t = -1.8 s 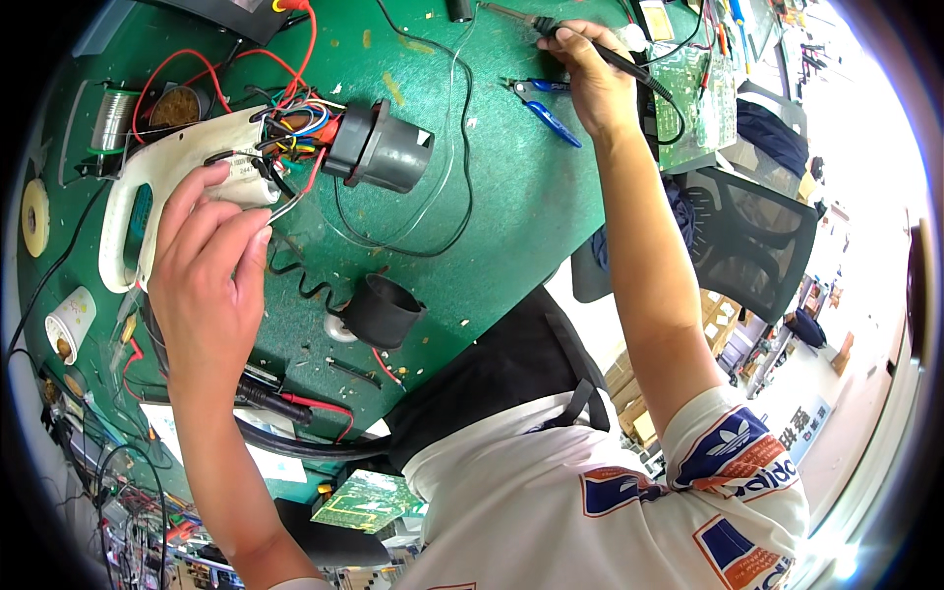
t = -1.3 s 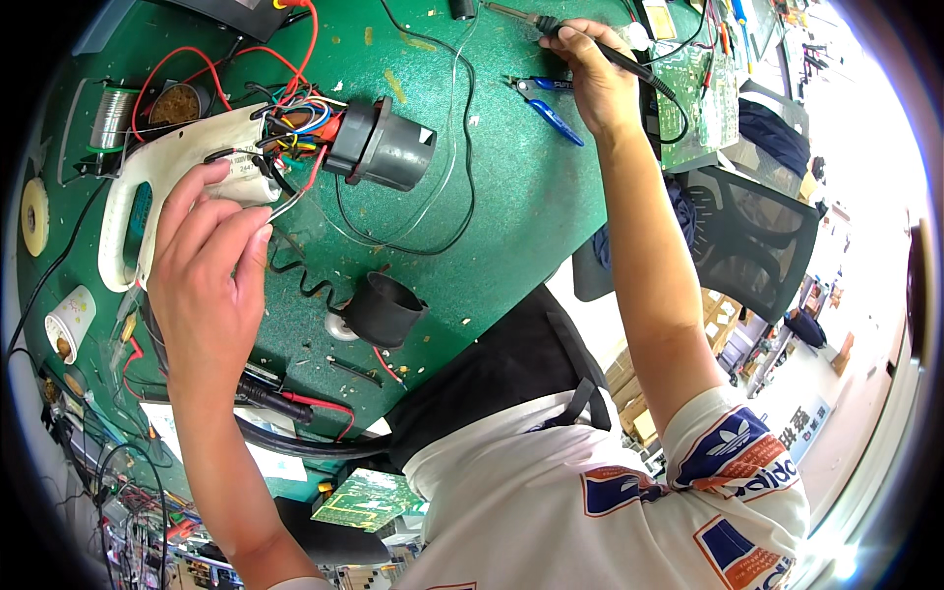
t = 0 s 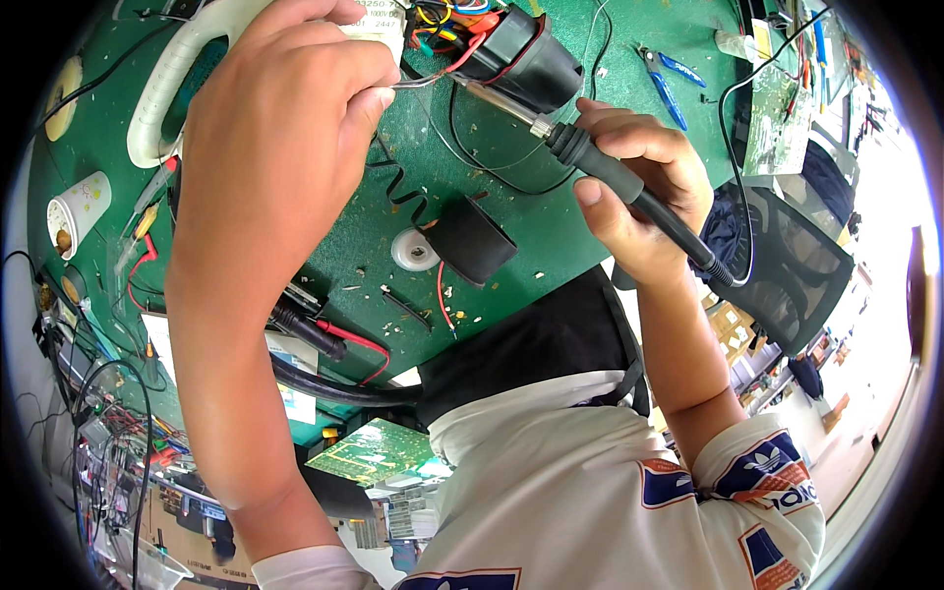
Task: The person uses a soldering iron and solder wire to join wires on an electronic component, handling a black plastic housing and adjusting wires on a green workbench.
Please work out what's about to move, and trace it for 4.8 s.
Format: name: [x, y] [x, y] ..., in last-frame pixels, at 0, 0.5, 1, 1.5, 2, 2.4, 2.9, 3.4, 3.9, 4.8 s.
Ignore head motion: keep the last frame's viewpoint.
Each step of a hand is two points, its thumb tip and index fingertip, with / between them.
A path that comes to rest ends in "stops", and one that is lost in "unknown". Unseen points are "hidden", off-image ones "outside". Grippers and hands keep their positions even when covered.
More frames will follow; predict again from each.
black soldering iron: [605, 168] [606, 156] [612, 145] [613, 137] [607, 131] [605, 130] [603, 134] [599, 138] [594, 146] [577, 163]
right hand: [573, 183]/[598, 143] [589, 166]/[603, 133] [593, 166]/[607, 127] [575, 138]/[606, 127] [561, 122]/[596, 115] [555, 122]/[595, 116] [551, 124]/[592, 119] [540, 134]/[587, 123] [551, 139]/[593, 126] [521, 172]/[569, 145]

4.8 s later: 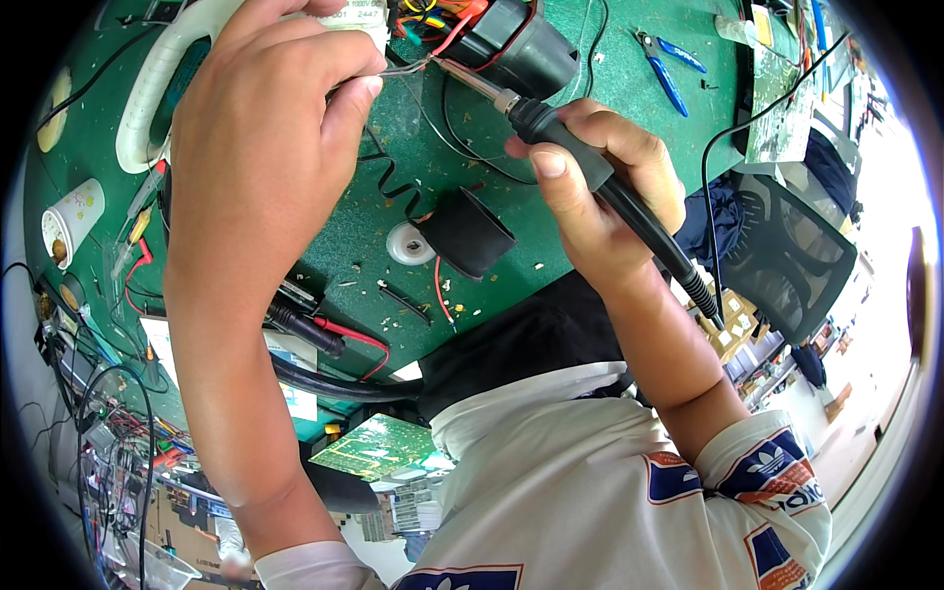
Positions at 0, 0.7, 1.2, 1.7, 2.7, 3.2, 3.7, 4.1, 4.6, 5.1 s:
black soldering iron: [575, 150] [572, 158] [569, 160] [569, 162] [673, 150] [688, 161] [684, 144] [693, 143] [696, 155] [680, 155]
curved metal tweezers: [386, 74] [385, 72] [385, 72] [386, 72] [392, 85] [405, 114] [410, 123] [395, 129] [416, 136] [424, 142]
left hand: [374, 72]/[373, 61] [377, 72]/[375, 60] [376, 73]/[375, 62] [374, 72]/[373, 61] [363, 93]/[366, 76] [385, 157]/[387, 126] [403, 145]/[399, 123] [391, 144]/[389, 134] [418, 149]/[416, 137] [427, 152]/[424, 139]
right hand: [516, 161]/[566, 132] [511, 170]/[558, 137] [507, 170]/[558, 136] [506, 172]/[560, 135] [705, 160]/[680, 127] [727, 194]/[706, 140] [725, 170]/[697, 123] [732, 164]/[705, 122] [730, 181]/[709, 132] [695, 174]/[690, 134]

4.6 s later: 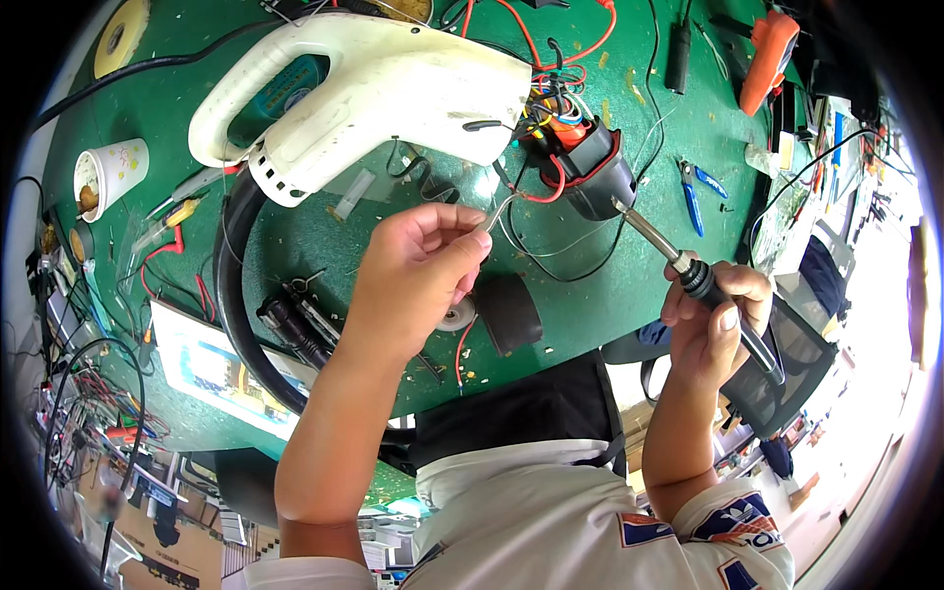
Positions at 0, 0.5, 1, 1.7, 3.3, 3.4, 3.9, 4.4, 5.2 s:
black soldering iron: [710, 294] [698, 294] [618, 316] [597, 330] [735, 161] [735, 160] [735, 162] [746, 179] [628, 316]
curved metal tweezers: [488, 226] [491, 231] [491, 232] [491, 234] hidden [461, 234] [463, 235] [467, 237] [484, 238]
right hand: [730, 320]/[723, 274] [707, 314]/[709, 275] [598, 323]/[627, 304] [577, 347]/[602, 324] [728, 149]/[725, 148] [729, 149]/[724, 150] [727, 151]/[724, 149] [746, 174]/[742, 170] [598, 342]/[628, 303]

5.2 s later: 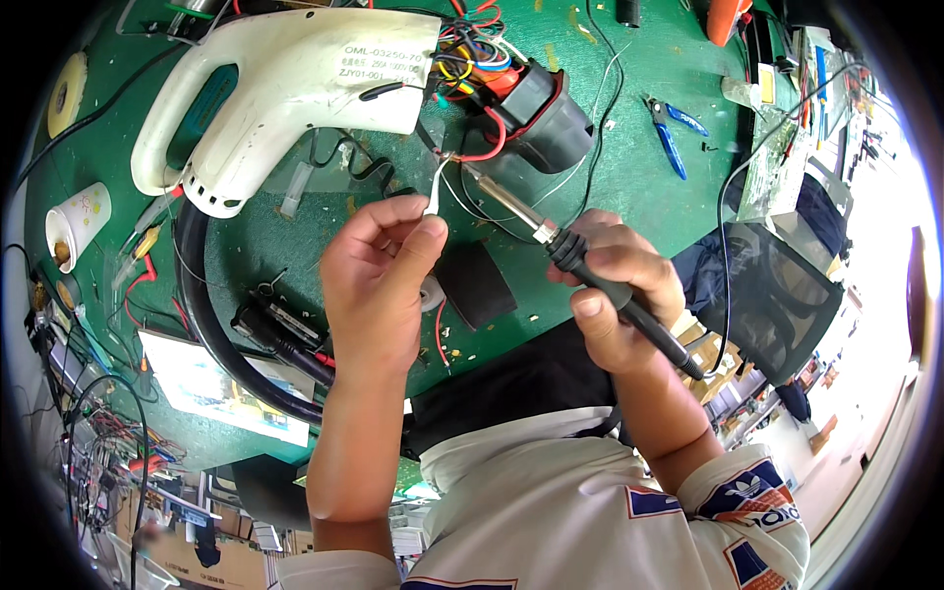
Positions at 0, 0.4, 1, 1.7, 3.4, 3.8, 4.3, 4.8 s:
black soldering iron: [597, 276] [587, 291] [663, 167] [626, 146] [607, 147] stops
right hand: [566, 309]/[594, 261] [569, 316]/[591, 276] [679, 233]/[665, 163] [622, 169]/[617, 121] [588, 145]/[605, 131] [579, 144]/[605, 132] [575, 152]/[605, 138] [578, 155]/[603, 141]

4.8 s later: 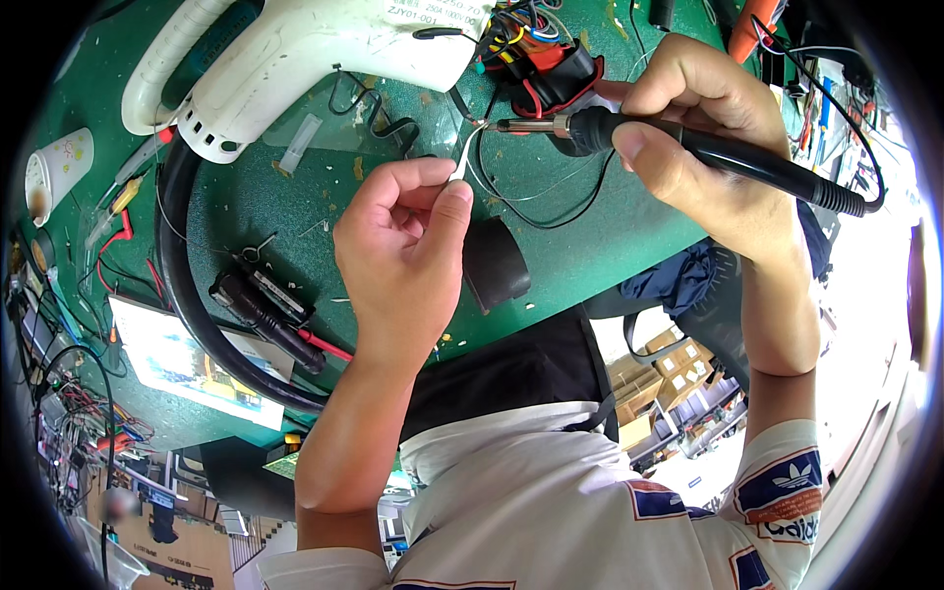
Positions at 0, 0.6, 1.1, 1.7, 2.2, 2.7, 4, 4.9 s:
black soldering iron: [647, 137] [649, 141] [647, 142] [645, 142] [642, 133] [643, 122] [643, 123] [692, 129]
right hand: [624, 137]/[648, 128] [627, 139]/[648, 132] [628, 147]/[649, 131] [627, 144]/[647, 128] [623, 141]/[643, 120] [619, 133]/[651, 129] [617, 140]/[647, 125] [702, 127]/[708, 118]

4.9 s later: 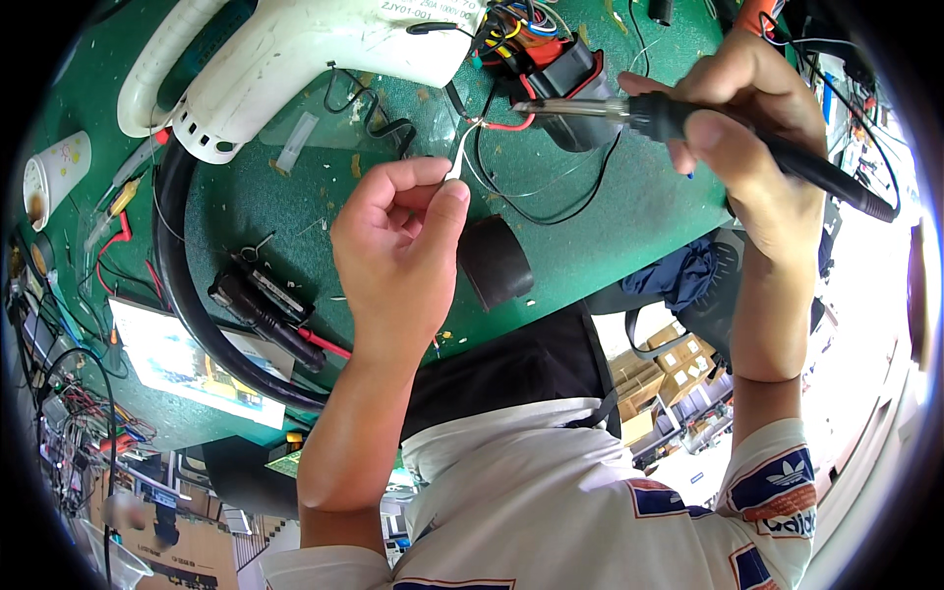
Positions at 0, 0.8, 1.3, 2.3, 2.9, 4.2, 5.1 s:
black soldering iron: [693, 124] [774, 118] [779, 111] [739, 113] [722, 106] [711, 155] [645, 146]
curved metal tweezers: [453, 176] [460, 188] [479, 188] [455, 186] [450, 187] [473, 181] [481, 178]
left hand: [462, 188]/[447, 170] [471, 198]/[470, 174] [487, 197]/[492, 176] [461, 200]/[455, 176] [460, 200]/[453, 176] [485, 194]/[472, 169] [490, 189]/[477, 169]
right hand: [704, 122]/[710, 113] [809, 156]/[778, 102] [801, 136]/[785, 100] [740, 111]/[739, 102] [727, 98]/[719, 94] [701, 168]/[713, 132] [632, 155]/[625, 134]

